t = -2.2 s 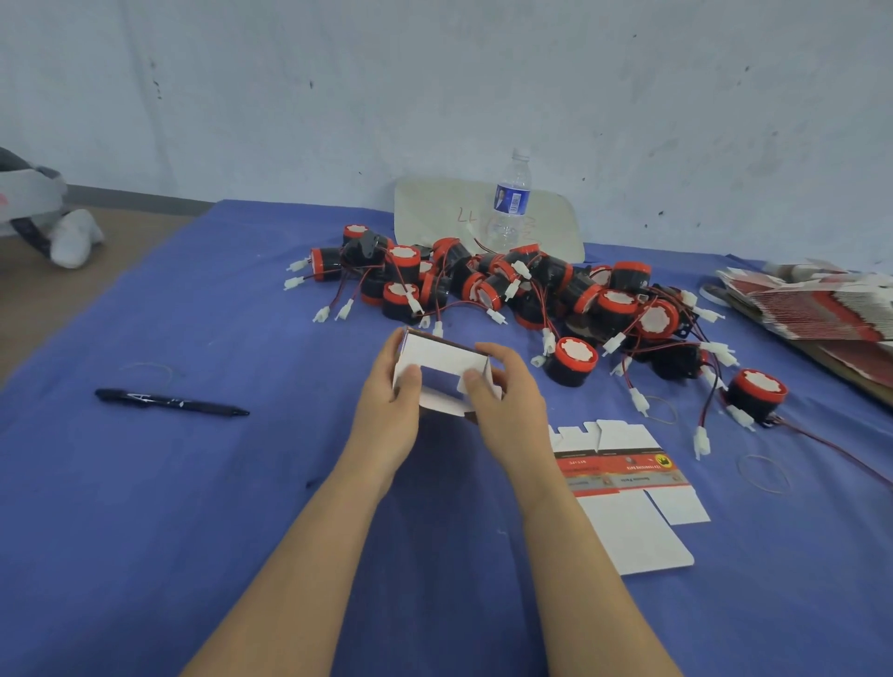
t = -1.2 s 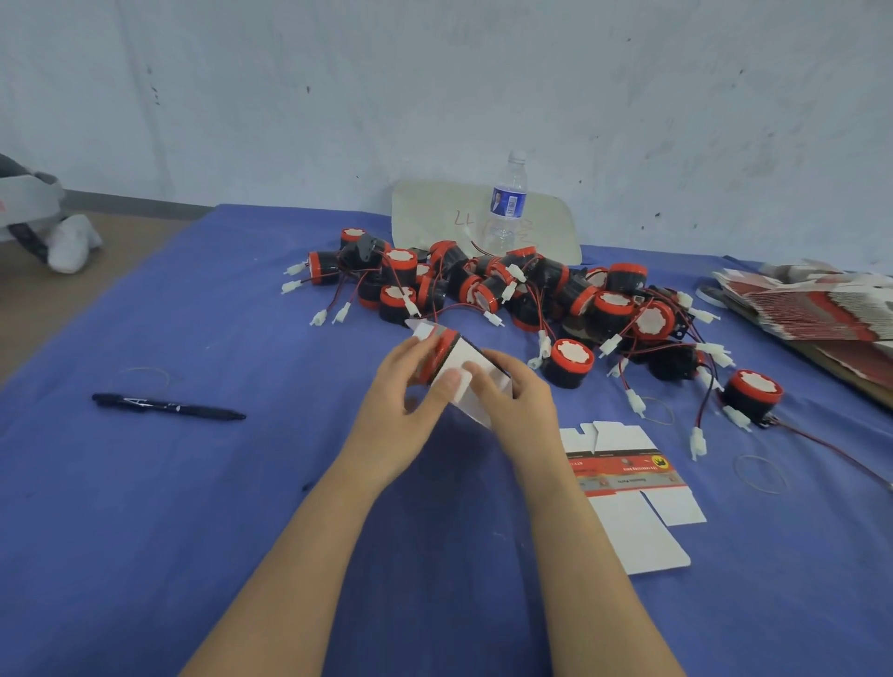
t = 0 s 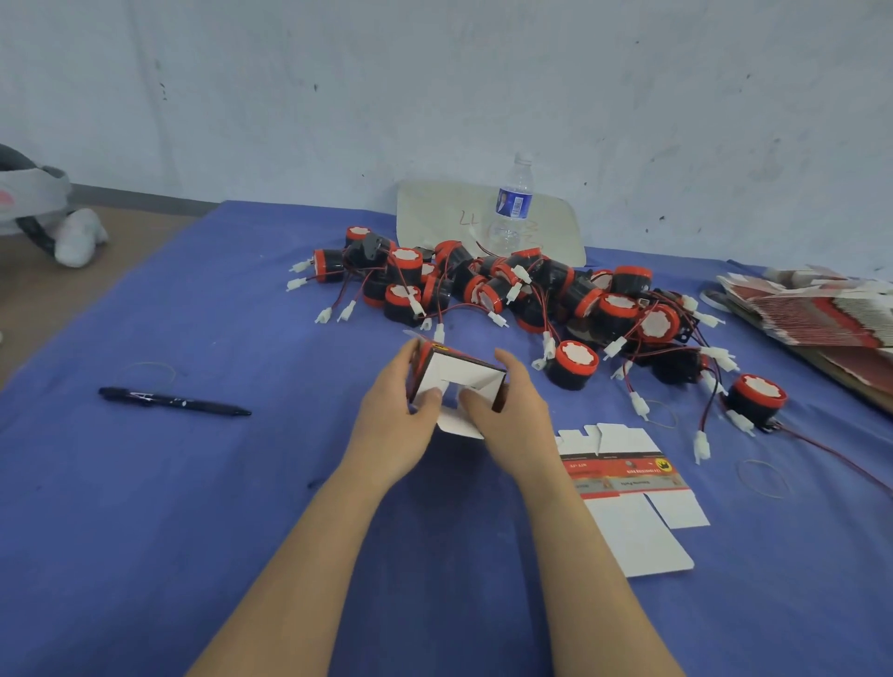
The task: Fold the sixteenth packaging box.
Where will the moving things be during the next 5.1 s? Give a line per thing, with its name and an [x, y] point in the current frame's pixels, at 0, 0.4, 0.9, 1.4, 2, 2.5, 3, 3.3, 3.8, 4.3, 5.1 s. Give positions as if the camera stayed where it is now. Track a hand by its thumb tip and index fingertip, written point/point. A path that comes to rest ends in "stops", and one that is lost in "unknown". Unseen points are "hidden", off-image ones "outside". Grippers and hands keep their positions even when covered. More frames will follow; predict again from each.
red and white packaging box: [458, 387] [424, 356] [435, 349] [461, 365] [430, 367] [430, 368] [431, 372] [425, 366] [447, 356] [421, 355] [438, 355]
left hand: [431, 383]/[420, 331] [398, 362]/[385, 335] [399, 357]/[393, 312] [464, 375]/[441, 318] [425, 366]/[398, 328] [418, 381]/[406, 330] [412, 375]/[394, 329] [419, 373]/[399, 328] [444, 385]/[410, 318] [465, 380]/[396, 332] [412, 337]/[455, 347]
right hand: [464, 387]/[488, 344] [454, 388]/[452, 323] [464, 355]/[466, 324] [478, 375]/[486, 338] [443, 371]/[455, 333] [445, 380]/[453, 345] [446, 374]/[461, 346] [454, 365]/[451, 342] [464, 377]/[465, 348] [471, 354]/[460, 326] [428, 360]/[414, 375]

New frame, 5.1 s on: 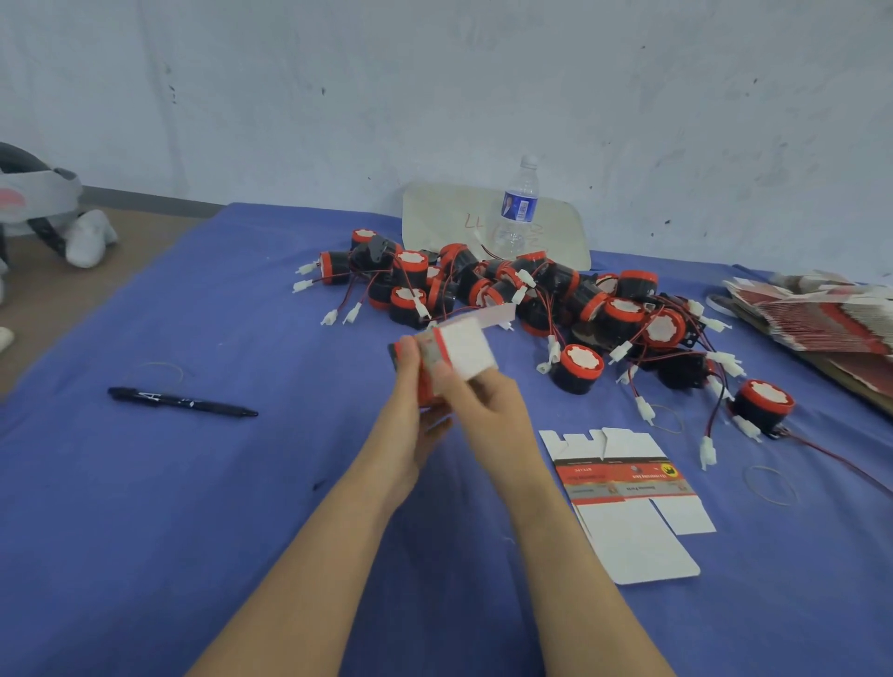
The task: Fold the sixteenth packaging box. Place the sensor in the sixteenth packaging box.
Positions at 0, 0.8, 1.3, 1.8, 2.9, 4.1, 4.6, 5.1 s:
red and white packaging box: [444, 357] [450, 407] [458, 412] [459, 430] [457, 406] [461, 407] [446, 411] [442, 401]
red and black round sensor with wire: [576, 368] [576, 368] [576, 368] [576, 368] [576, 368] [576, 368] [571, 361] [530, 375]
left hand: [418, 340]/[461, 350] [397, 386]/[400, 343] [426, 390]/[395, 381] [441, 351]/[441, 392] [459, 360]/[422, 336] [458, 364]/[439, 335] [393, 377]/[383, 389] [406, 391]/[404, 378]
right hand: [434, 363]/[420, 378] [491, 384]/[488, 353] [488, 390]/[493, 378] [488, 350]/[477, 384] [524, 353]/[506, 387] [524, 364]/[507, 365] [551, 371]/[568, 337] [514, 392]/[540, 360]

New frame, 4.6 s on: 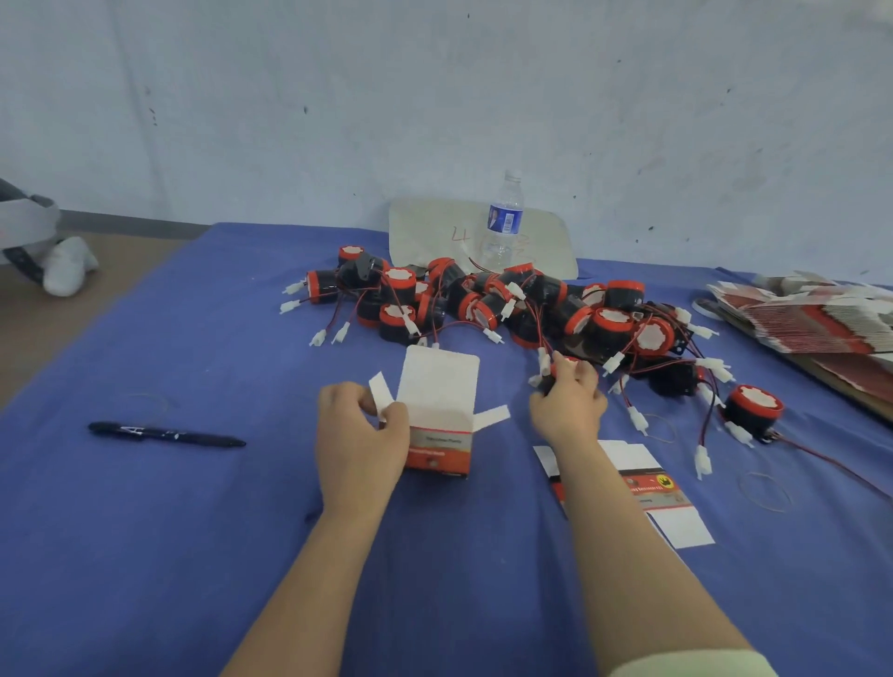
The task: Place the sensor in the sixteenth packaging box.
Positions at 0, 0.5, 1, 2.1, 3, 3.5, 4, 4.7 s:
red and white packaging box: [438, 433] [434, 421] [446, 411] [429, 433] [442, 431] stops
red and black round sensor with wire: [562, 374] [521, 389] [560, 346] [432, 424] [428, 427] [428, 427] [427, 428] [442, 427]
left hand: [383, 400]/[374, 413] [397, 413]/[394, 400] [456, 446]/[423, 422] [419, 404]/[427, 405] [434, 413]/[424, 405] [464, 389]/[433, 407] [439, 401]/[418, 408] [417, 406]/[415, 410]
right hand: [542, 385]/[558, 349] [507, 408]/[531, 374] [533, 359]/[566, 311] [445, 408]/[438, 413] [483, 381]/[484, 379] [480, 381]/[489, 366] [469, 390]/[468, 397] [482, 403]/[477, 409]

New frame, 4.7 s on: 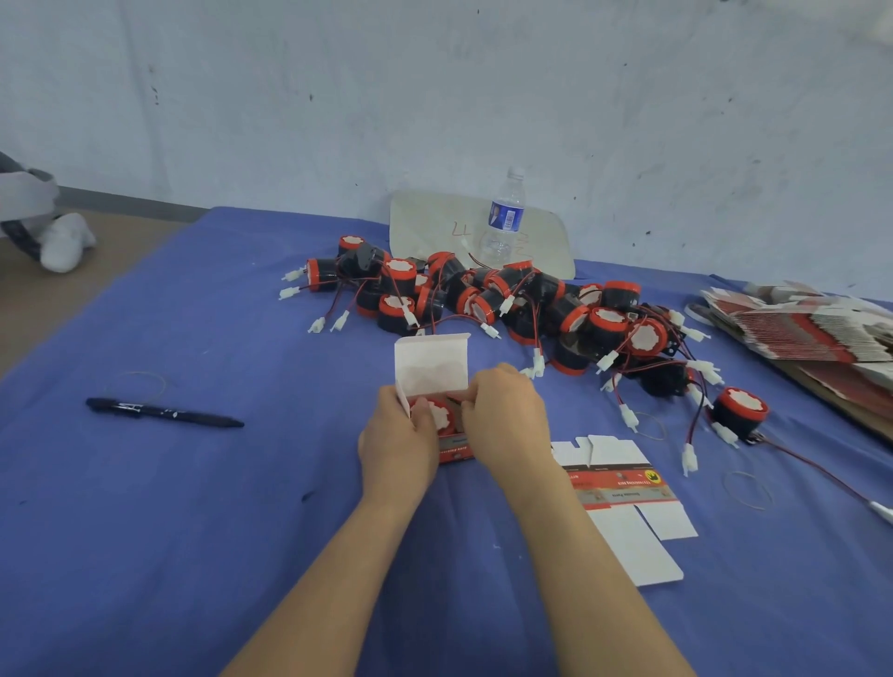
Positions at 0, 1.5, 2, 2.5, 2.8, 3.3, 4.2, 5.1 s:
left hand: [416, 394]/[413, 399] [414, 397]/[414, 397] [416, 398]/[416, 399] [414, 400]/[406, 400] [452, 397]/[411, 357] [415, 400]/[388, 361] [444, 418]/[448, 392] [443, 404]/[464, 406]
right hand: [479, 395]/[474, 401] [460, 396]/[464, 408] [462, 394]/[457, 386] [471, 404]/[468, 383] [470, 401]/[497, 376] [467, 401]/[468, 381] [455, 419]/[448, 386] [473, 408]/[457, 386]

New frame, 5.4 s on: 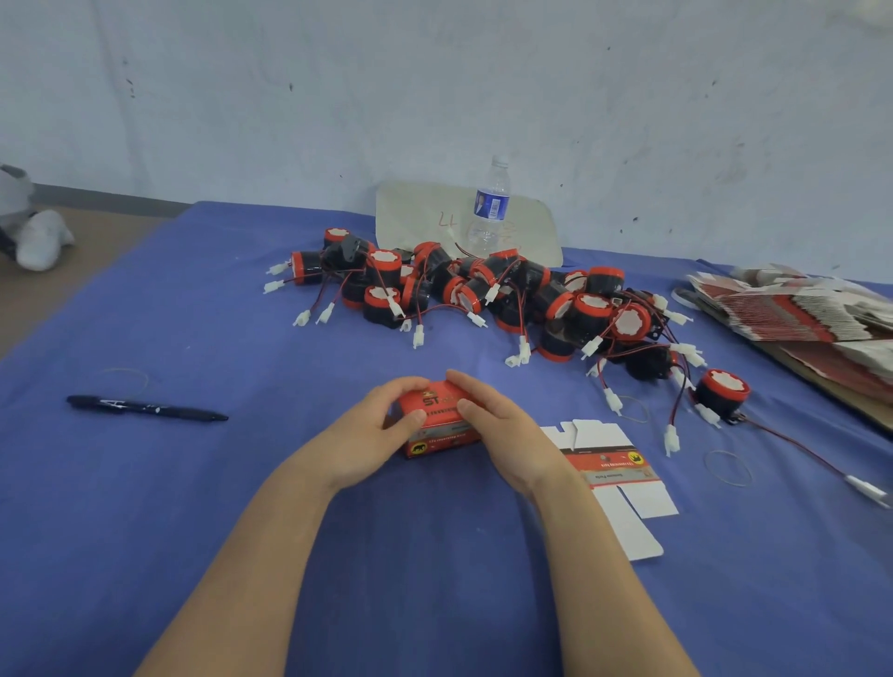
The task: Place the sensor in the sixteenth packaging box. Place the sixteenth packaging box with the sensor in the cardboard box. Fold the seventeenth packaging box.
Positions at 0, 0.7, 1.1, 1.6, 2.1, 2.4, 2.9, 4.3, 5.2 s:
red and white packaging box: [440, 419] [749, 320] outside hidden hidden hidden hidden hidden hidden
red and white packaging box: [606, 477] [606, 477] [606, 477] [606, 477] [574, 398] [467, 340] [418, 364] [446, 377] [458, 414]
left hand: [423, 407]/[435, 380] [739, 288]/[710, 224] outside [632, 405]/[591, 376] [533, 357]/[544, 371] [458, 299]/[420, 299] [408, 331]/[366, 325] [408, 336]/[413, 306] [426, 335]/[448, 369]
right hand: [457, 398]/[443, 371] [806, 316]/[832, 262] unknown

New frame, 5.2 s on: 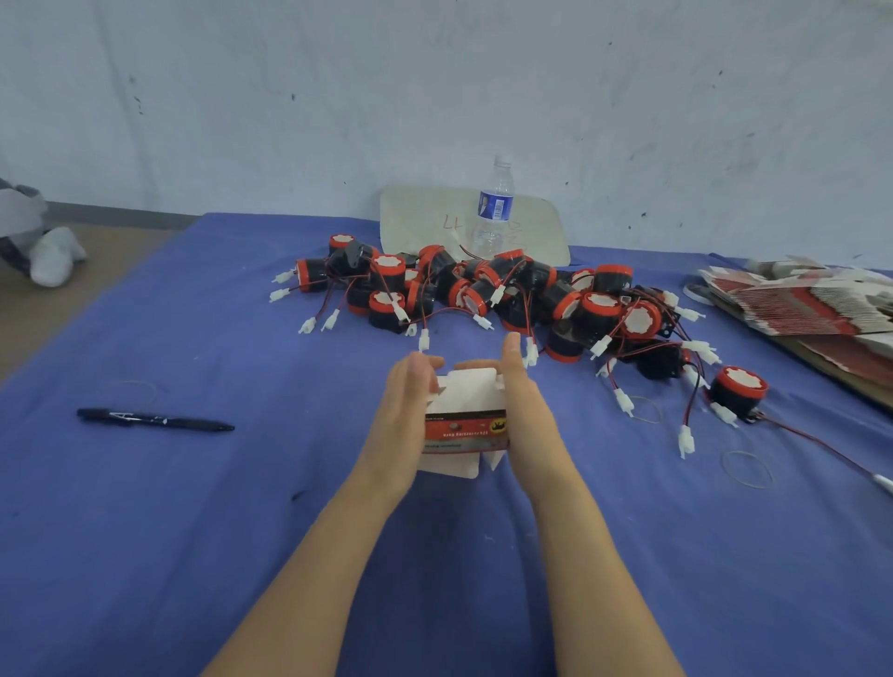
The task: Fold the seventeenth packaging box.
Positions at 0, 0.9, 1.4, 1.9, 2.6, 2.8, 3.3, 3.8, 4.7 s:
red and white packaging box: [462, 420] [459, 420] [423, 404] [429, 406] [420, 381] [418, 372] [439, 375] stops
left hand: [426, 340]/[450, 374] [432, 387]/[440, 367] [413, 395]/[425, 348] [418, 417]/[428, 355] [405, 382]/[407, 335] [407, 379]/[407, 328] [412, 374]/[413, 348] [446, 372]/[436, 362] [471, 405]/[397, 315]
right hand: [501, 330]/[447, 378] [496, 350]/[459, 364] [468, 397]/[459, 391] [449, 406]/[471, 345] [452, 401]/[446, 337] [449, 388]/[447, 336] [449, 384]/[451, 343] [479, 359]/[455, 349] [483, 347]/[457, 333]

